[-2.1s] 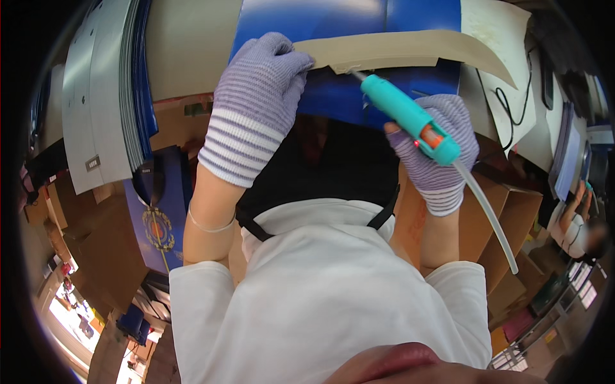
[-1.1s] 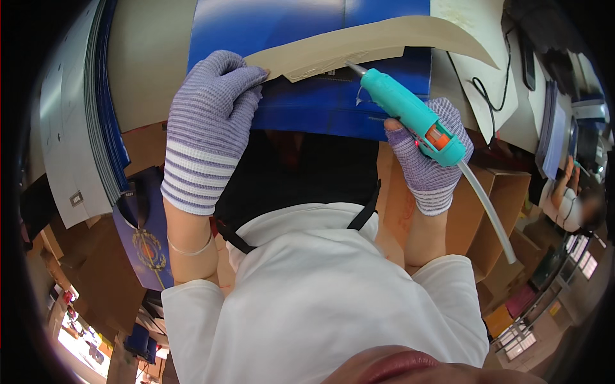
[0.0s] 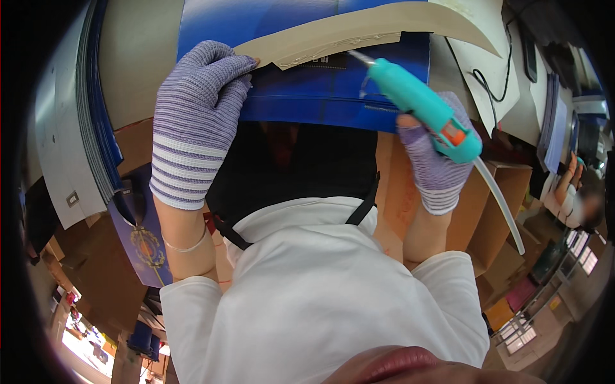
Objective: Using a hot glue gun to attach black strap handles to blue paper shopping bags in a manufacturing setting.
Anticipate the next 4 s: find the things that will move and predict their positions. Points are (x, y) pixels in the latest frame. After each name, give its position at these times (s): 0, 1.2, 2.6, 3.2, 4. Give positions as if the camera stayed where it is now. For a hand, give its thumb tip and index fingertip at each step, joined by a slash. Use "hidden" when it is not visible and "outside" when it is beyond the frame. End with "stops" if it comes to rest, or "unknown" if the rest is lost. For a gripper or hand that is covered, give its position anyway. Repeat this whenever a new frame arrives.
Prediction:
teal hot glue gun: (425, 108) (509, 40) stops
long black paper strap with tan backing: (338, 33) (327, 46) (309, 96) (308, 96) (298, 96)
left hand: (243, 78)/(251, 60) (208, 32)/outside (233, 99)/(249, 83) (235, 105)/(250, 82) (244, 105)/(254, 80)
right hand: (392, 113)/(411, 97) (511, 79)/(514, 78) (391, 99)/(376, 91) (395, 96)/(375, 84) (304, 105)/(268, 90)

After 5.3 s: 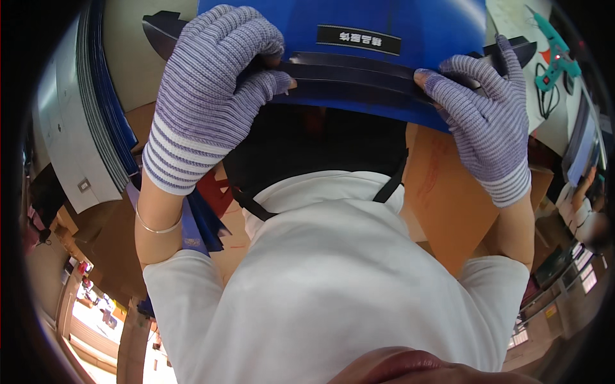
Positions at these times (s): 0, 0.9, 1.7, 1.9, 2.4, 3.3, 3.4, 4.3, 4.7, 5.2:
long black paper strap with tan backing: (354, 77) (358, 79) (354, 68) (356, 67) (351, 67) (354, 61) (349, 57) (353, 86) (358, 88) (361, 102)
left hand: (269, 79)/(273, 55) (242, 33)/outside outside outside outside outside outside (305, 11)/outside (309, 18)/outside (277, 2)/outside
right hand: (443, 96)/(417, 73) (476, 36)/(455, 10) (432, 18)/outside (425, 12)/outside (419, 4)/outside outside outside (425, 33)/outside (427, 28)/outside (558, 104)/(554, 101)

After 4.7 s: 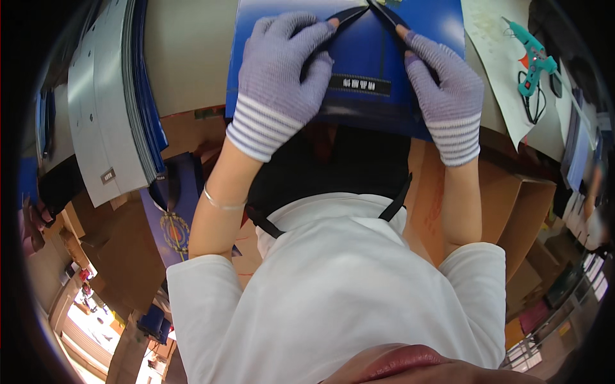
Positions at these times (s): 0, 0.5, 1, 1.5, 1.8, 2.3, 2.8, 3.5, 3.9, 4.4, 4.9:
teal hot glue gun: (535, 57) (535, 57) (556, 35) (380, 84) (377, 96) (388, 91) (384, 92) (412, 38) (405, 50) (411, 40) (426, 34)
long black paper strap with tan backing: (357, 109) (359, 120) (362, 117) (332, 119) (330, 122) (329, 116) (335, 115) (343, 110) (348, 110) stops
left hand: (318, 53)/(334, 26) (294, 39)/(287, 6) (271, 32)/(254, 6) (259, 28)/(241, 0) (260, 33)/(244, 6) (261, 28)/(248, 4) (264, 33)/(253, 13) (263, 31)/(250, 13) (256, 39)/(244, 10) (257, 39)/(250, 7) (255, 40)/(251, 9)
right hand: (412, 56)/(406, 31) (542, 106)/(539, 106) (542, 48)/(535, 32) (370, 111)/(366, 85) (370, 110)/(360, 86) (380, 112)/(367, 84) (363, 116)/(375, 96) (383, 64)/(406, 50) (372, 71)/(403, 59) (384, 62)/(409, 51) (397, 57)/(420, 48)

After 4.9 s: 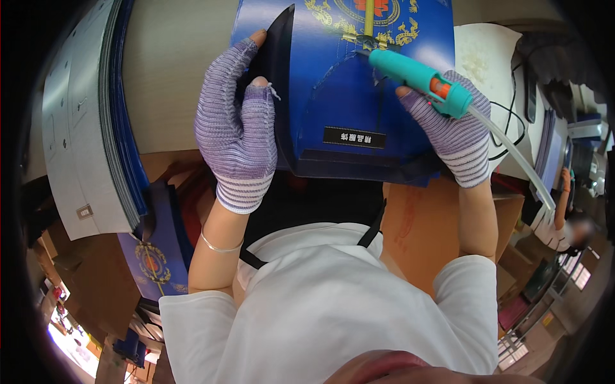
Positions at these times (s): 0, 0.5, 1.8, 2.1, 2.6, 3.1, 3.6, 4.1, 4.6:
teal hot glue gun: (421, 80) (426, 78) (433, 80) (433, 75) (445, 79) (453, 91) (448, 92) (435, 67) (436, 67)
left hand: (255, 79)/(254, 41) (259, 78)/(255, 43) (269, 77)/(265, 42) (298, 85)/(295, 57) (314, 93)/(320, 71) (316, 78)/(313, 61) (329, 85)/(325, 73) (334, 84)/(328, 76) (329, 83)/(325, 69)
right hand: (391, 101)/(412, 91) (396, 98)/(414, 89) (405, 94)/(426, 92) (406, 93)/(424, 85) (418, 93)/(439, 85) (427, 108)/(442, 94) (428, 108)/(443, 90) (420, 86)/(445, 80) (419, 85)/(440, 75)

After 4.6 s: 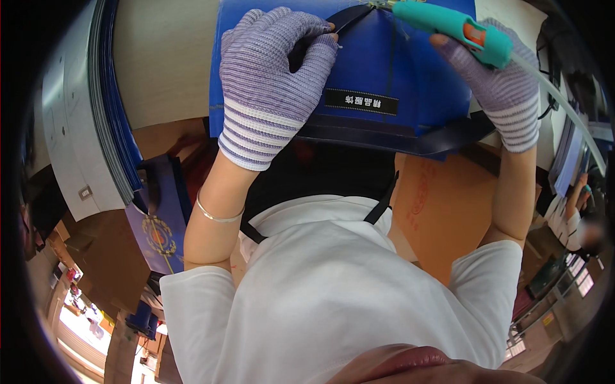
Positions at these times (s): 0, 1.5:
teal hot glue gun: (453, 29) (485, 90)
right hand: (433, 47)/(458, 39) (463, 104)/(481, 89)

